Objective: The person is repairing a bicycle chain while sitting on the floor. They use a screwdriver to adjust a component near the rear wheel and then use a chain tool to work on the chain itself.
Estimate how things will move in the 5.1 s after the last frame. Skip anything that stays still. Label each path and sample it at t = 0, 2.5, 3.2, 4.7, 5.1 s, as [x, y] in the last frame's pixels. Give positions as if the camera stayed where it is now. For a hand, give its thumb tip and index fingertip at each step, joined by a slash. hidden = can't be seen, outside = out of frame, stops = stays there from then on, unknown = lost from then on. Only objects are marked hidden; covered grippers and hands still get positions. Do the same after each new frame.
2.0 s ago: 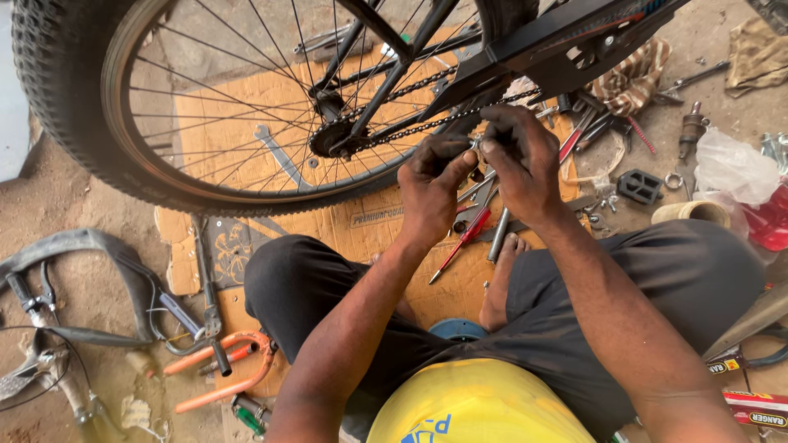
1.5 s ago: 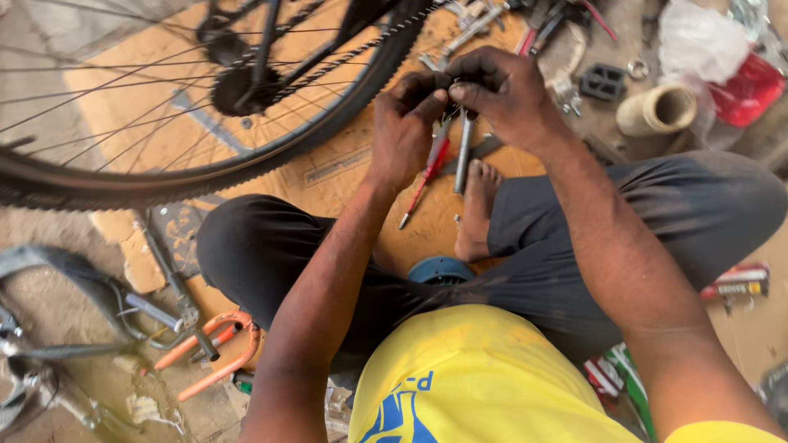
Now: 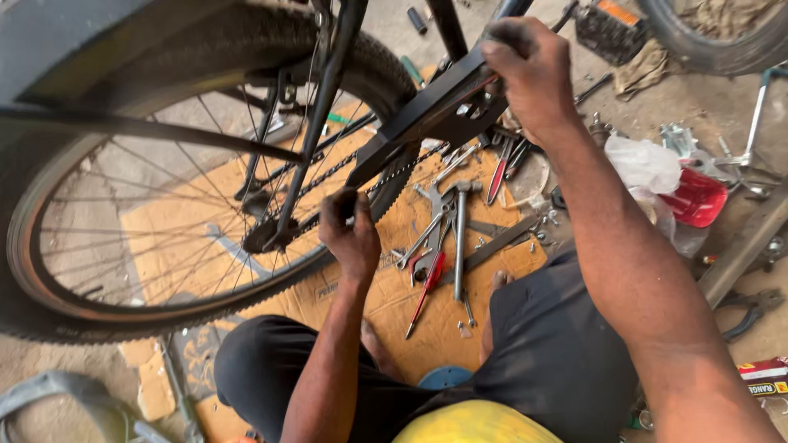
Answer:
left hand: [361, 196]/[355, 196] [371, 181]/[371, 179] [401, 195]/[411, 201] [400, 187]/[404, 182] [421, 198]/[415, 178]
right hand: [488, 50]/[489, 40] [491, 35]/[487, 42] [437, 198]/[431, 196] [428, 236]/[414, 171] [439, 202]/[428, 176]

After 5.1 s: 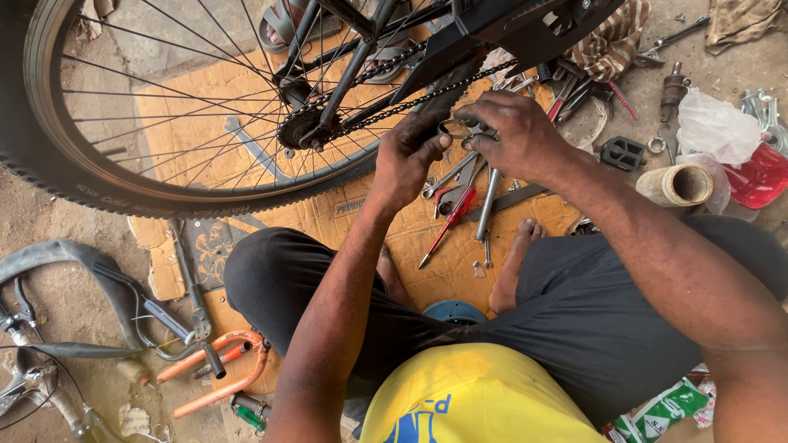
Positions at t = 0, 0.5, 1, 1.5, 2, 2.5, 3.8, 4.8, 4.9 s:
small metal clamp bracket: [454, 128] [454, 123] [451, 120] [414, 109] [399, 96] hidden hidden hidden hidden
left hand: [450, 139]/[446, 116] [446, 134]/[446, 117] [446, 137]/[442, 121] [386, 107]/[374, 91] [382, 77]/[381, 64] [385, 77]/[387, 65] [400, 73]/[392, 66] [392, 66]/[391, 56] [392, 68]/[391, 59]
right hand: [467, 148]/[461, 115] [469, 141]/[460, 117] [462, 133]/[457, 112] [412, 119]/[411, 102] [407, 97]/[407, 85] [413, 83]/[413, 67] stops

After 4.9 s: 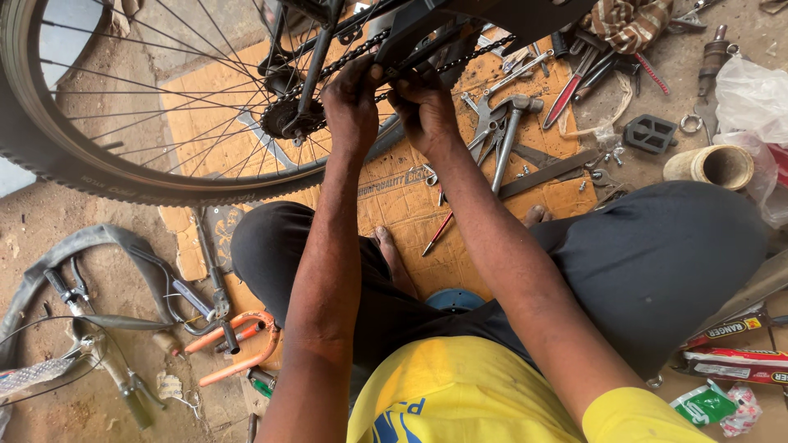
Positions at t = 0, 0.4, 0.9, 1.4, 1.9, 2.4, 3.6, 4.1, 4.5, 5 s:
left hand: [377, 67]/[377, 57] [385, 76]/[376, 53] [387, 76]/[386, 70] [375, 69]/[385, 69] [383, 71]/[393, 65] [394, 73]/[396, 66] [398, 74]/[399, 61] [389, 74]/[388, 61] [394, 71]/[394, 56] [407, 78]/[397, 46]
right hand: [400, 82]/[404, 60] [398, 80]/[405, 63] [398, 81]/[403, 67] [396, 76]/[404, 71] [401, 74]/[408, 63] [409, 79]/[415, 68] [404, 85]/[412, 57] [410, 82]/[407, 76] [408, 84]/[398, 84] [406, 79]/[399, 83]

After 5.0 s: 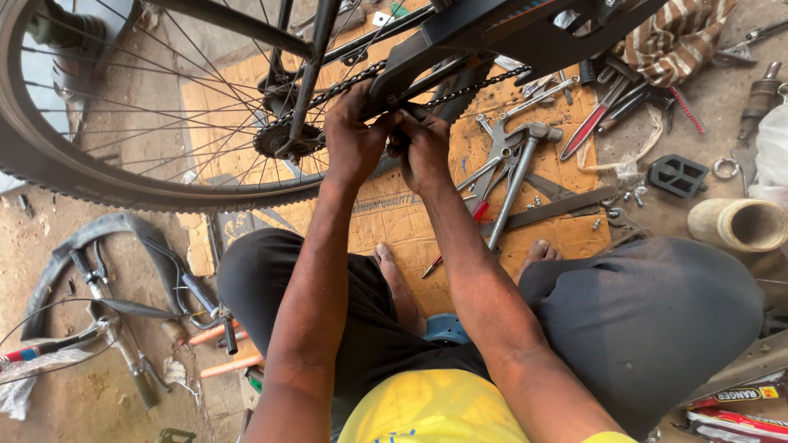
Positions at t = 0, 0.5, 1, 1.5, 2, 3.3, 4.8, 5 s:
left hand: [395, 111]/[384, 82] [387, 107]/[384, 100] [384, 106]/[385, 104] [378, 108]/[382, 95] [381, 116]/[381, 90] [387, 101]/[384, 93] [407, 126]/[370, 92] [403, 122]/[369, 87]
right hand: [398, 110]/[391, 114] [394, 113]/[389, 110] [395, 113]/[389, 110] [398, 106]/[391, 104] [410, 106]/[414, 104] [408, 114]/[402, 108] [402, 121]/[396, 120] [399, 122]/[395, 122]

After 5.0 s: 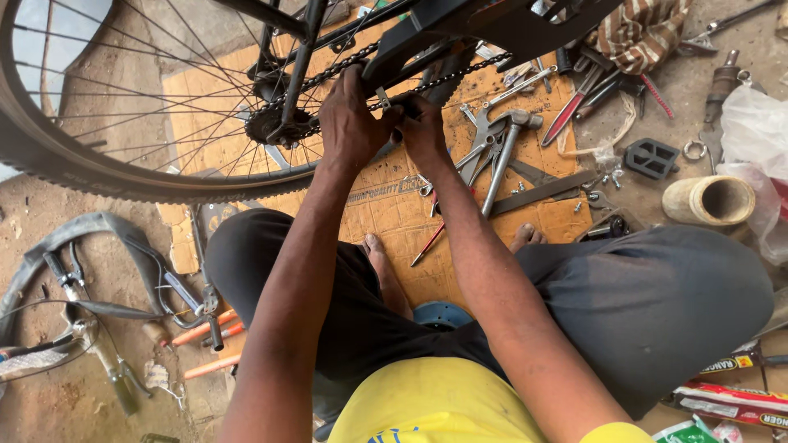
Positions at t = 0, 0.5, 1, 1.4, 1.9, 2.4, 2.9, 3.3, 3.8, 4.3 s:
small metal clamp bracket: [384, 98] [392, 100] [395, 98] [400, 108] [391, 103] [395, 101] stops
left hand: [397, 108]/[363, 71] [389, 101]/[375, 91] [393, 88]/[387, 83] [391, 93]/[385, 89] stops
right hand: [391, 109]/[387, 110] [404, 99]/[402, 100] [401, 104]/[399, 106] [396, 102]/[391, 101] [402, 104]/[390, 99] [403, 100]/[396, 98] [401, 100]/[398, 98] [414, 96]/[400, 95] [412, 102]/[400, 97] [406, 115]/[399, 100]

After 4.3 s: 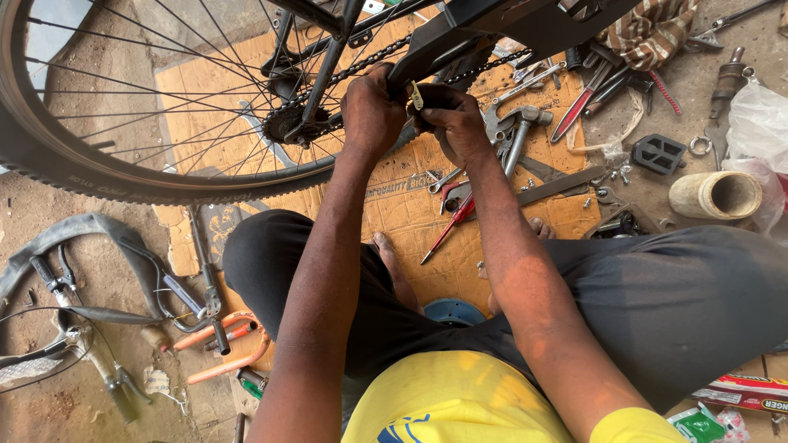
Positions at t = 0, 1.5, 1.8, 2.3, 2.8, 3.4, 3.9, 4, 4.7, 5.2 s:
left hand: [405, 88]/[400, 87] [409, 96]/[404, 77] [398, 86]/[400, 77] [393, 99]/[400, 69] [393, 72]/[399, 72] [394, 72]/[397, 72] [408, 88]/[399, 74] [410, 84]/[396, 79] [409, 75]/[400, 92] [395, 94]/[392, 72]
right hand: [423, 110]/[417, 95] [424, 93]/[418, 98] [425, 90]/[419, 92] [427, 98]/[417, 91] [427, 88]/[424, 90] [412, 93]/[417, 74] [414, 102]/[414, 90] [416, 102]/[415, 92] [409, 111]/[410, 106] [413, 101]/[409, 100]

